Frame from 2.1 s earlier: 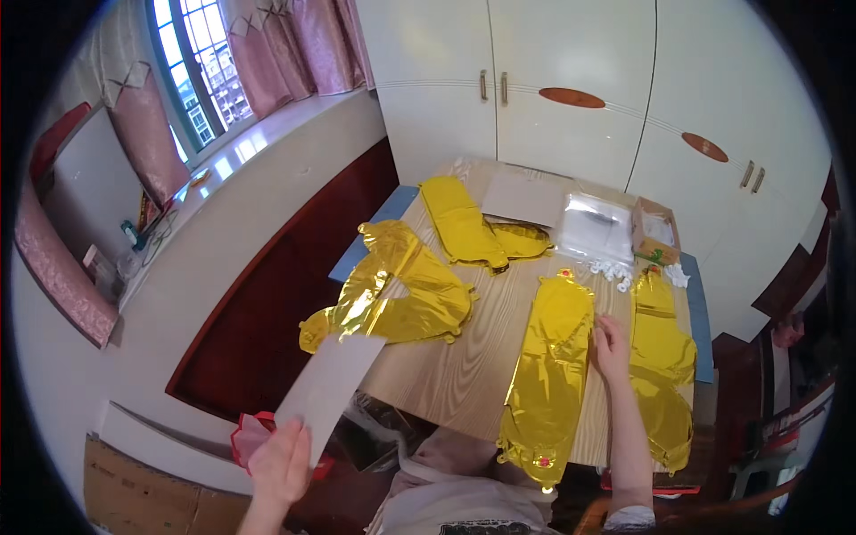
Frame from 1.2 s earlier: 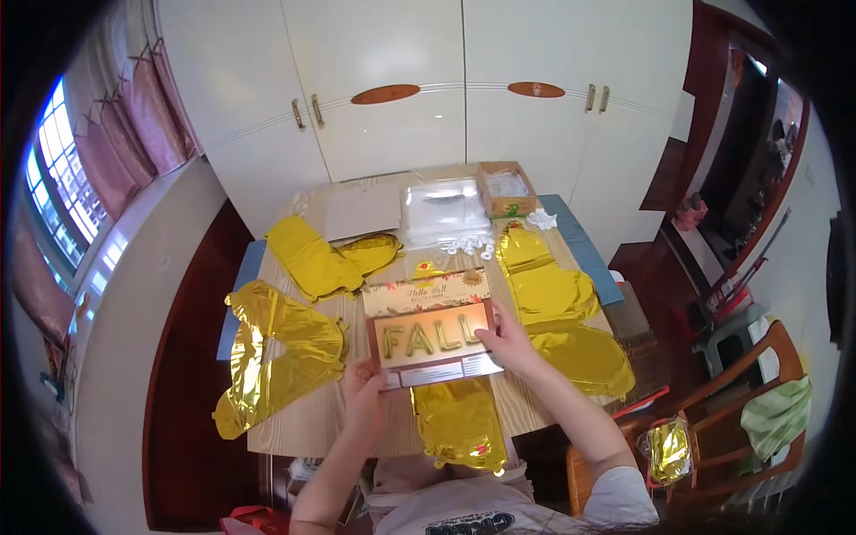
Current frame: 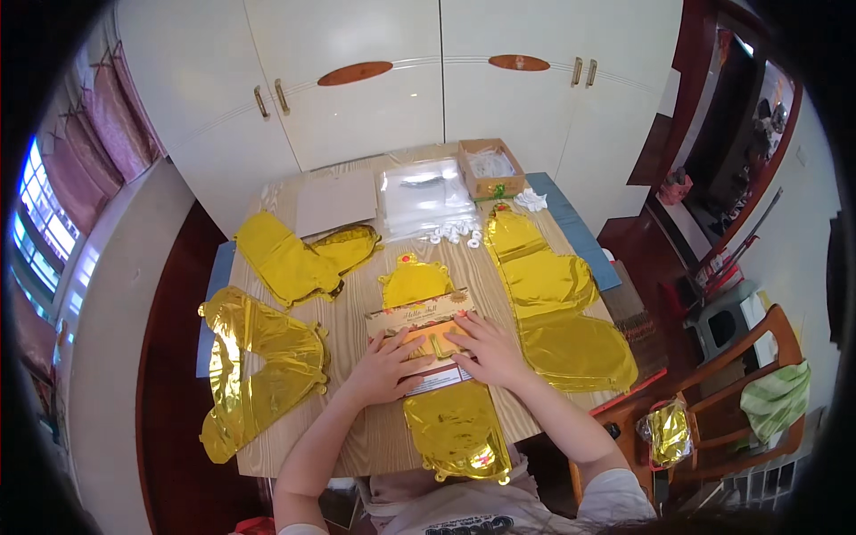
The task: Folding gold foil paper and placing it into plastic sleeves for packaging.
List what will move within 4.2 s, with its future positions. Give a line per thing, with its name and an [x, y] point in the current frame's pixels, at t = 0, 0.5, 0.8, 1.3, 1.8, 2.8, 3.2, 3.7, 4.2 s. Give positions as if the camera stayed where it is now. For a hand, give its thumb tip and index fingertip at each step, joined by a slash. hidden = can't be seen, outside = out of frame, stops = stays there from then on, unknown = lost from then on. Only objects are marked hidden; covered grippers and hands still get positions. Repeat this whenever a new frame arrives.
right hand: [457, 357]/[450, 333] [460, 358]/[452, 336] [461, 352]/[454, 331] [481, 401]/[482, 388] [481, 405]/[479, 391] [488, 374]/[472, 361] [485, 373]/[473, 360] [482, 373]/[474, 363] [472, 373]/[475, 363]

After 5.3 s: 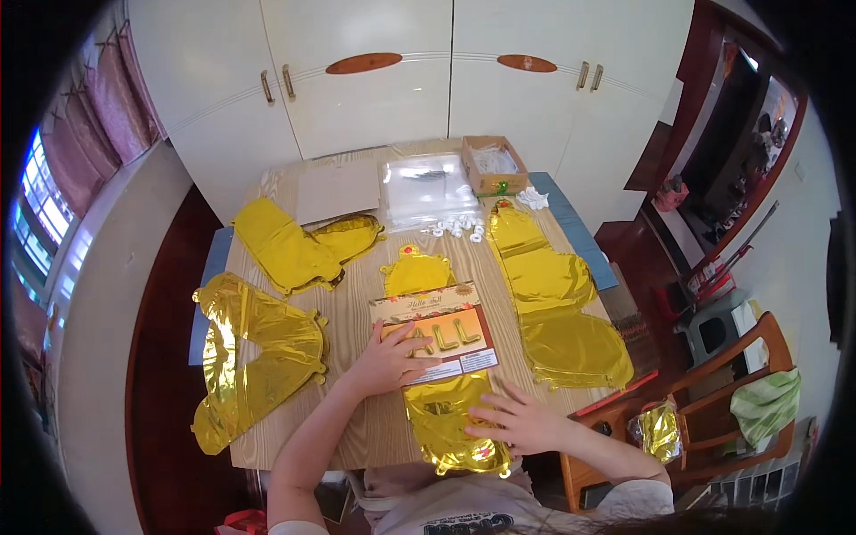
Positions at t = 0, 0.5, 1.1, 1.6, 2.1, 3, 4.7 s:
cardboard card printed FALL: [431, 334] [430, 336] [430, 335] [425, 378] [425, 387] [424, 391] [425, 398]
long gold foil balloon: [444, 383] [445, 386] [431, 330] [427, 372] [425, 378] [426, 382] [429, 388]
left hand: [421, 374]/[436, 363] [423, 375]/[436, 364] [404, 366]/[420, 341] [400, 416]/[413, 395] [409, 438]/[396, 424] [483, 468]/[467, 429] [461, 475]/[453, 433]
right hand: [510, 455]/[469, 427] [483, 393]/[472, 382] [464, 366]/[465, 321] [463, 420]/[474, 360] [462, 429]/[473, 371] [465, 413]/[471, 373] [465, 421]/[451, 402]

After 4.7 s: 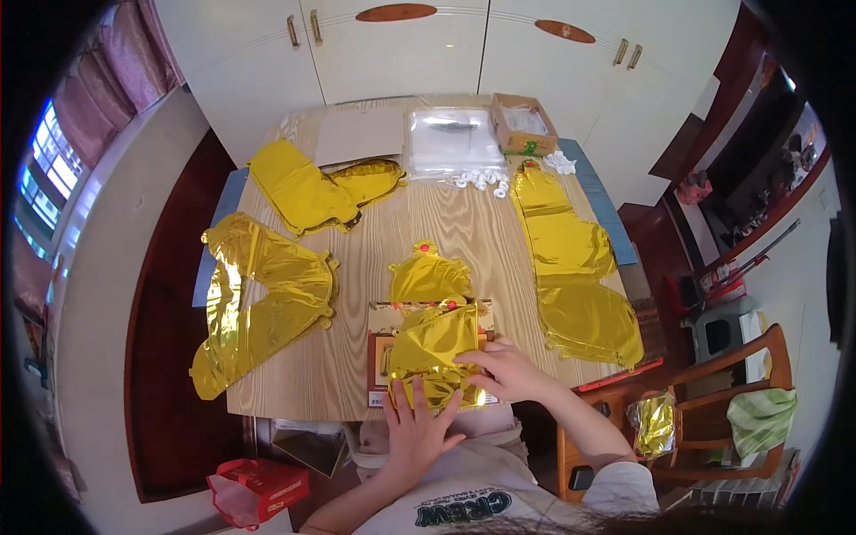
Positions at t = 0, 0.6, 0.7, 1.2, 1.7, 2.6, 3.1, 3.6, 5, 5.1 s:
left hand: [459, 438]/[457, 393] [459, 439]/[460, 393] [459, 439]/[460, 394] [449, 441]/[437, 389] unknown
right hand: [471, 381]/[459, 359] [469, 383]/[460, 373] [470, 383]/[459, 374] [474, 385]/[458, 373] [465, 417]/[457, 398] [476, 406]/[467, 394] [457, 316]/[457, 283] [450, 335]/[442, 311] [451, 320]/[433, 284] [452, 318]/[434, 283]

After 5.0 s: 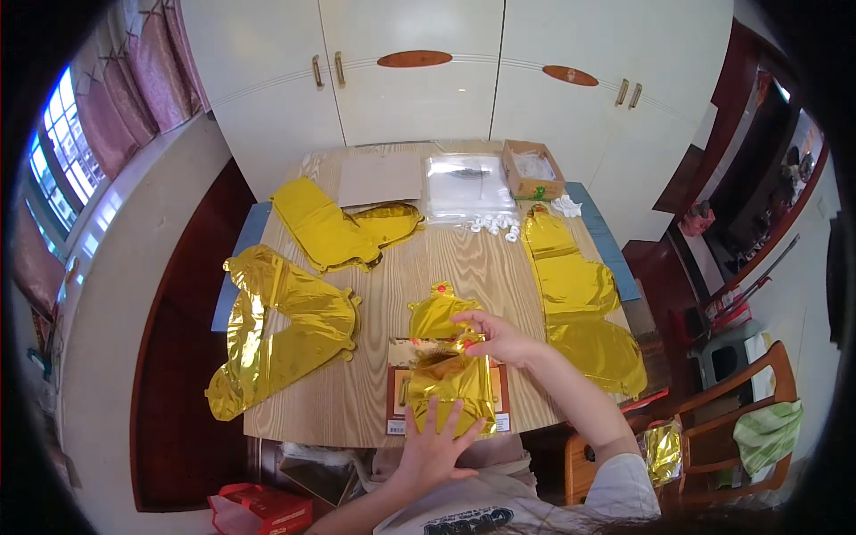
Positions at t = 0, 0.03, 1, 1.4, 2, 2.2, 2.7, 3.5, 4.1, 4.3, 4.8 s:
cardboard card printed FALL: [448, 384] [448, 384] [448, 384] [448, 384] [449, 383] [485, 321] [537, 306] stops
right hand: [466, 355]/[450, 322] [467, 354]/[451, 321] [478, 410]/[466, 379] [476, 349]/[477, 311] [488, 338]/[488, 338] [535, 284]/[533, 280] [565, 358]/[560, 346] [476, 352]/[472, 333] [477, 353]/[480, 336] [478, 421]/[469, 394] [472, 387]/[464, 350]

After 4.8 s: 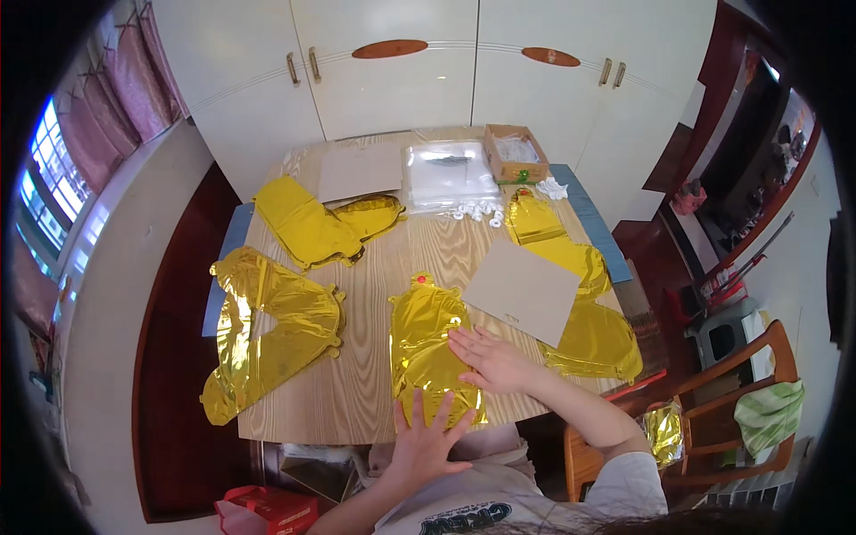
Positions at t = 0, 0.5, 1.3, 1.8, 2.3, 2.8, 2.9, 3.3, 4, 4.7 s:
left hand: [467, 466]/[473, 413] [466, 467]/[468, 421] [468, 463]/[476, 414] [466, 464]/[472, 414] [462, 463]/[458, 409] [446, 462]/[416, 409] [468, 478]/[449, 423] [462, 475]/[441, 424] [459, 474]/[456, 424] [456, 476]/[456, 425]
right hand: [463, 378]/[452, 340] [435, 417]/[408, 394] [415, 345]/[397, 317] [493, 435]/[481, 426] [491, 433]/[477, 425] [489, 435]/[471, 424] [490, 436]/[472, 424] [491, 432]/[477, 424] [478, 420]/[482, 402] [482, 408]/[473, 331]

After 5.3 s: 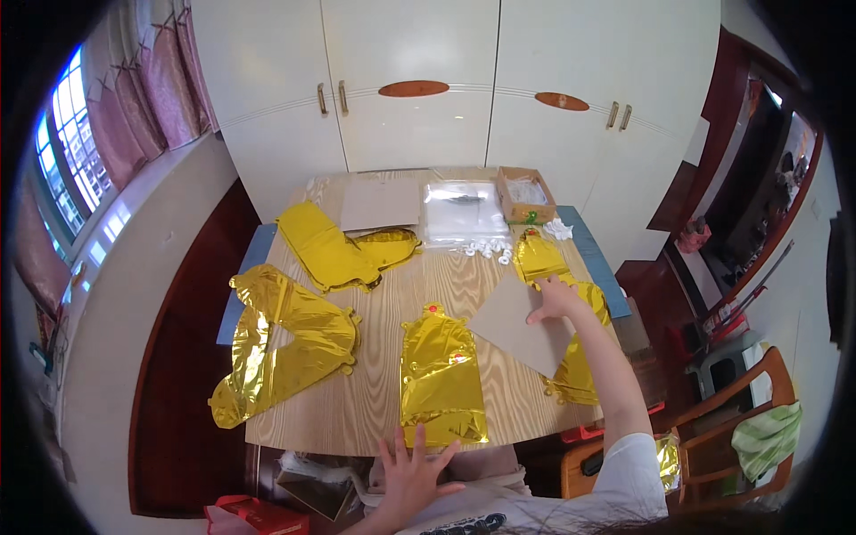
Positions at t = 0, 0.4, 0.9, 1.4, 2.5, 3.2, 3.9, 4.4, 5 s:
cardboard card printed FALL: [524, 322] [523, 300] [448, 444] [447, 444] [447, 417] stops
long gold foil balloon: [441, 379] [439, 378] [438, 369] [437, 366] [438, 350] [436, 346] [437, 348] [433, 370] [438, 395]
left hand: [463, 486]/[456, 445] [464, 483]/[439, 437] [462, 488]/[452, 449] [458, 467]/[447, 429] [467, 441]/[457, 401] [467, 440]/[456, 400] [468, 437]/[457, 398] [466, 438]/[456, 398] [467, 438]/[447, 400]
right hand: [530, 325]/[539, 285] [542, 266]/[541, 266] [441, 415]/[432, 405] [464, 374]/[460, 365] [467, 355]/[461, 342] [453, 344]/[455, 334] [456, 348]/[454, 343] [463, 376]/[459, 370] [476, 399]/[457, 394]

